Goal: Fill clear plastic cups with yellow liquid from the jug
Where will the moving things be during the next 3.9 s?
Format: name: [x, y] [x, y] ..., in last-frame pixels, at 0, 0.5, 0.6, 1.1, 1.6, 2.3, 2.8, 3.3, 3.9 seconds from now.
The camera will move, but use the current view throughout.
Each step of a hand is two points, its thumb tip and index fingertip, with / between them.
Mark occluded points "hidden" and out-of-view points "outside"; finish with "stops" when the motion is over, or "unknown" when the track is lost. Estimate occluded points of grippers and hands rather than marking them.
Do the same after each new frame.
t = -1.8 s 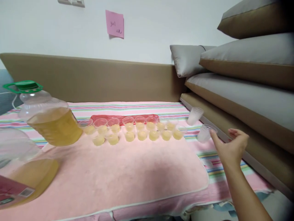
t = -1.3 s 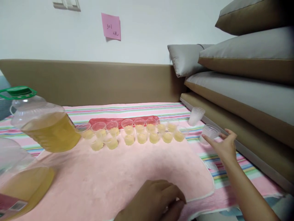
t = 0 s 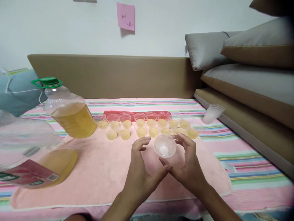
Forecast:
short stack of clear plastic cups: [165, 148] [163, 150] [162, 151] [162, 151] [165, 148] [233, 132] [227, 137] stops
clear plastic cup: hidden hidden hidden [158, 149] [153, 148] [159, 151] [161, 152] [157, 153] [148, 153]
left hand: [167, 164]/[149, 141] [163, 161]/[147, 143] [164, 161]/[147, 143] [160, 157]/[146, 144] [155, 154]/[139, 141] [159, 157]/[143, 141] [160, 160]/[151, 143] [159, 159]/[150, 143] [150, 156]/[143, 140]
right hand: [164, 157]/[179, 135] [164, 156]/[174, 139] [163, 157]/[173, 140] [163, 156]/[170, 147] [164, 154]/[173, 146] [224, 132]/[258, 133] [217, 135]/[248, 137] [224, 132]/[255, 136] [213, 131]/[232, 129]

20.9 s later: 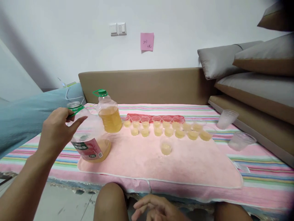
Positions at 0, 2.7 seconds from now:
clear plastic cup: [166, 146] [158, 143]
right hand: outside/[135, 210] [159, 143]/[165, 136]

